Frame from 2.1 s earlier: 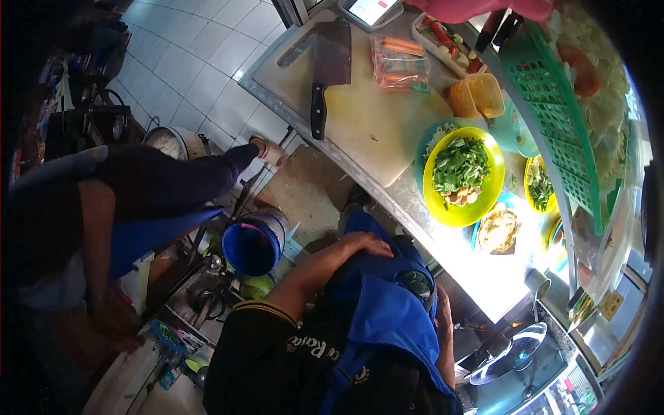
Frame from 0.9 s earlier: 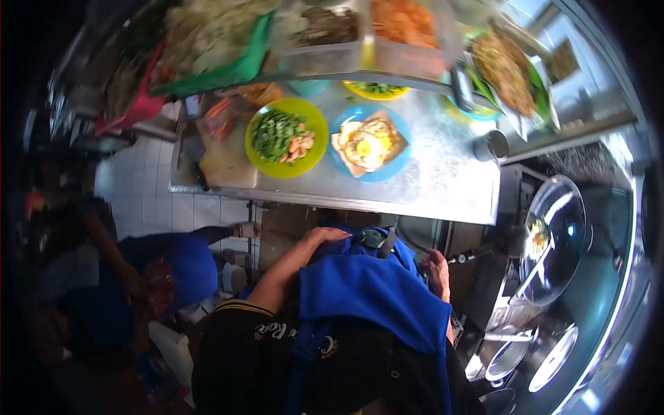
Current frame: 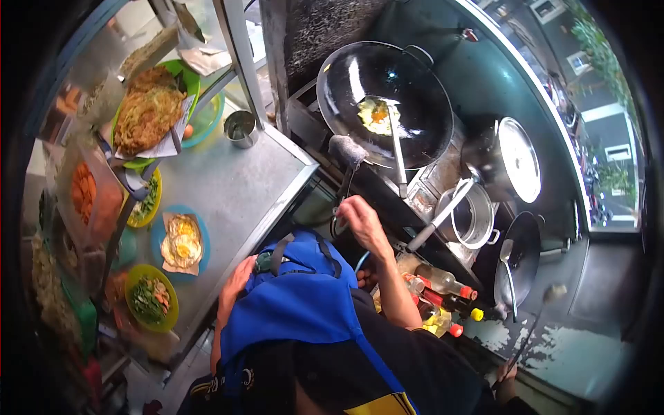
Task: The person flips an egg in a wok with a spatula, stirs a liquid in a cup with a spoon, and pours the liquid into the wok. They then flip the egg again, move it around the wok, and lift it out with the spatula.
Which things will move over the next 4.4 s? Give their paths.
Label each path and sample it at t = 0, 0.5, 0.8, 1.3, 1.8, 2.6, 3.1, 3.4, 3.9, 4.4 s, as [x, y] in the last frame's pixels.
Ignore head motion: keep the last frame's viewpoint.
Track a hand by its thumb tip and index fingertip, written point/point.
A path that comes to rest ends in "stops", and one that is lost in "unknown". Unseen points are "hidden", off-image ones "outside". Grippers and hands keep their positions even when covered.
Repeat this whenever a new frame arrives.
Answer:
long metal spatula: [397, 150] [394, 137] [401, 122] [480, 195] [472, 253] [475, 246] [453, 188] [415, 169] [445, 151] [431, 155]
left hand: [254, 276]/[255, 259] [253, 254]/[256, 247] [253, 252]/[255, 247] [265, 247]/[267, 235] [279, 241]/[283, 223] [275, 243]/[279, 232] [269, 255]/[278, 251] [269, 255]/[274, 251] [260, 243]/[260, 231] [263, 248]/[265, 236]
right hand: [345, 207]/[343, 209] [395, 181]/[405, 160] [406, 162]/[414, 144] [462, 242]/[473, 224] [465, 275]/[465, 274] [473, 270]/[470, 273] [454, 240]/[451, 235] [403, 223]/[412, 204] [436, 208]/[445, 190] [471, 162]/[465, 149]

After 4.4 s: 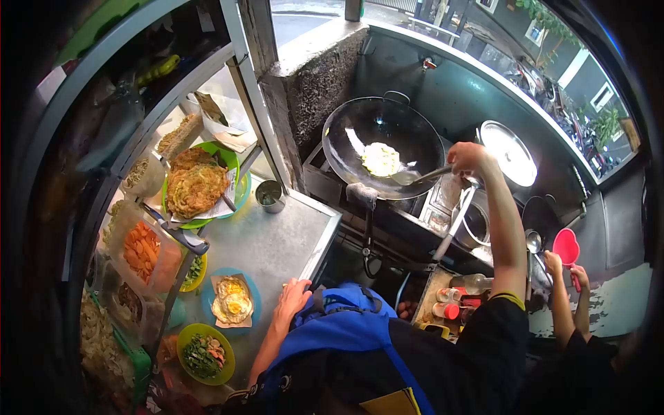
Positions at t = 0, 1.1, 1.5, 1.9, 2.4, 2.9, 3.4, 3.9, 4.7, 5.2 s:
long metal spatula: [427, 176] [406, 171] [422, 157] [400, 169] [397, 168] [423, 171] [390, 161] [411, 182] [393, 125] [398, 159]
fried egg: [381, 159] [381, 159] [381, 159] [381, 159] [381, 159] [381, 159] [378, 139] [387, 162] [372, 149] [380, 160]
left hand: [309, 293]/[309, 283] [309, 296]/[310, 283] [309, 296]/[310, 284] [308, 295]/[310, 284] [308, 296]/[311, 284] [307, 295]/[310, 284] [309, 295]/[310, 284] [296, 289]/[299, 281] [303, 294]/[310, 285] [309, 296]/[310, 286]
right hand: [458, 169]/[452, 161] [432, 162]/[428, 160] [436, 151]/[435, 146] [429, 162]/[424, 161] [427, 172]/[422, 165] [446, 167]/[439, 160] [400, 185]/[404, 178] [433, 200]/[432, 191] [414, 125]/[412, 121] [417, 170]/[412, 174]

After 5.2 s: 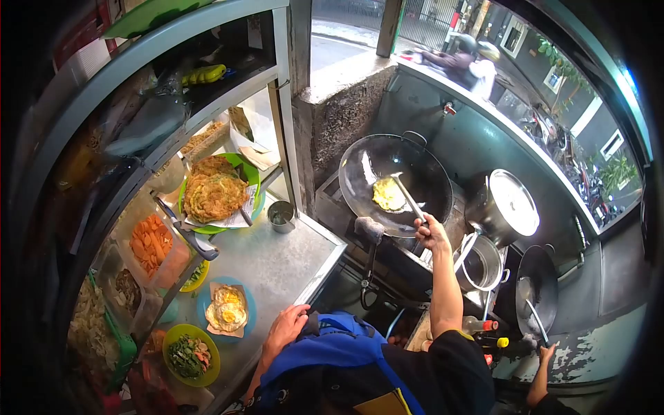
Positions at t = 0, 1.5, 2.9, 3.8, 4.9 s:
long metal spatula: [409, 199] [407, 222] stops
metal cup: [281, 216] [281, 216] [281, 216] [280, 214] [279, 270]
left hand: [306, 317]/[308, 307] [299, 327]/[301, 322] [300, 321]/[301, 317] [297, 227]/[284, 213] [279, 279]/[272, 274]
right hand: [425, 211]/[419, 215] [361, 284]/[361, 281] [362, 284]/[363, 279] [366, 297]/[365, 292] [330, 290]/[326, 286]

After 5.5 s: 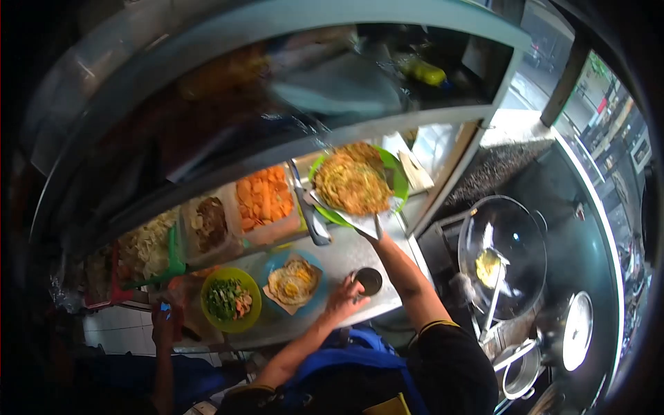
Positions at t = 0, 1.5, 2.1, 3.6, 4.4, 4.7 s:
metal cup: [366, 281] [421, 322] [439, 386] outside outside outside
brown egg: hidden [436, 325] [451, 386] outside hidden hidden
left hand: [368, 301]/[361, 289] [412, 339]/[411, 320] [418, 398]/[443, 376] outside outside outside
right hand: [340, 205]/[337, 193] [431, 325]/[445, 316] [442, 385]/[454, 388] outside outside outside

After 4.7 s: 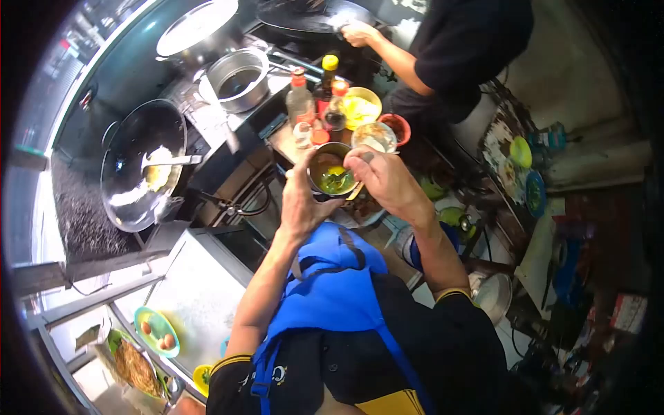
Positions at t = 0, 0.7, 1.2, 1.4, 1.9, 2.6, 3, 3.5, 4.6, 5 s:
metal cup: [333, 171] [307, 175] [326, 164] [328, 162] [346, 155] [322, 165] [265, 200] [216, 282] [247, 413] outside
metal spoon: [353, 166] [308, 200] [337, 173] [349, 163] [377, 139] hidden hidden [210, 286] [248, 383] [262, 407]
left hand: [339, 196]/[311, 149] [323, 195]/[309, 183] [338, 181]/[319, 174] [342, 177]/[321, 169] [354, 174]/[335, 160] [336, 183]/[315, 166] [288, 209]/[239, 197] [241, 274]/[194, 291] [248, 393]/outside [252, 401]/outside
right hand: [354, 159]/[354, 158] [381, 142]/[381, 142] [372, 144]/[373, 148] [378, 147]/[377, 147] [397, 144]/[394, 138] [338, 175]/[326, 154] [262, 175]/[264, 175] [195, 277]/[197, 273] outside outside

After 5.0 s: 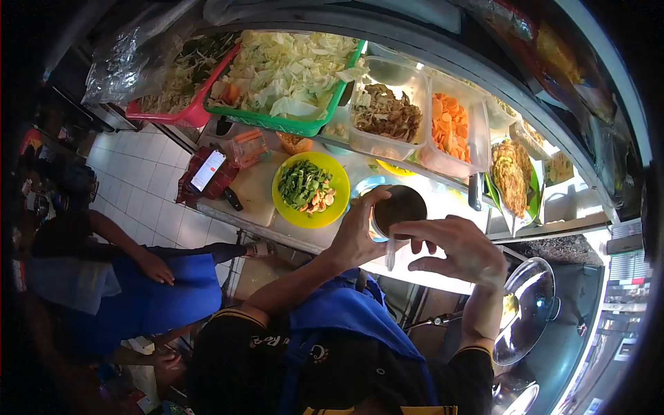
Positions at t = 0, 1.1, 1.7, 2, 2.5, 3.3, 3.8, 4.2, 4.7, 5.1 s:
metal cup: [397, 213] [401, 184] [434, 215] [469, 251] [475, 310] [452, 352] [431, 385] [429, 385] [457, 354] [476, 328]
metal spoon: [391, 249] hidden hidden hidden hidden hidden hidden hidden [464, 369] [483, 338]
left hand: [402, 245]/[387, 194] [411, 213]/[385, 194] [433, 240]/[417, 212] [459, 279]/[459, 247] [455, 329]/[485, 304] [424, 354]/[458, 347] [414, 384]/[442, 387] [412, 380]/[435, 388] [434, 360]/[477, 343] [457, 340]/[488, 315]

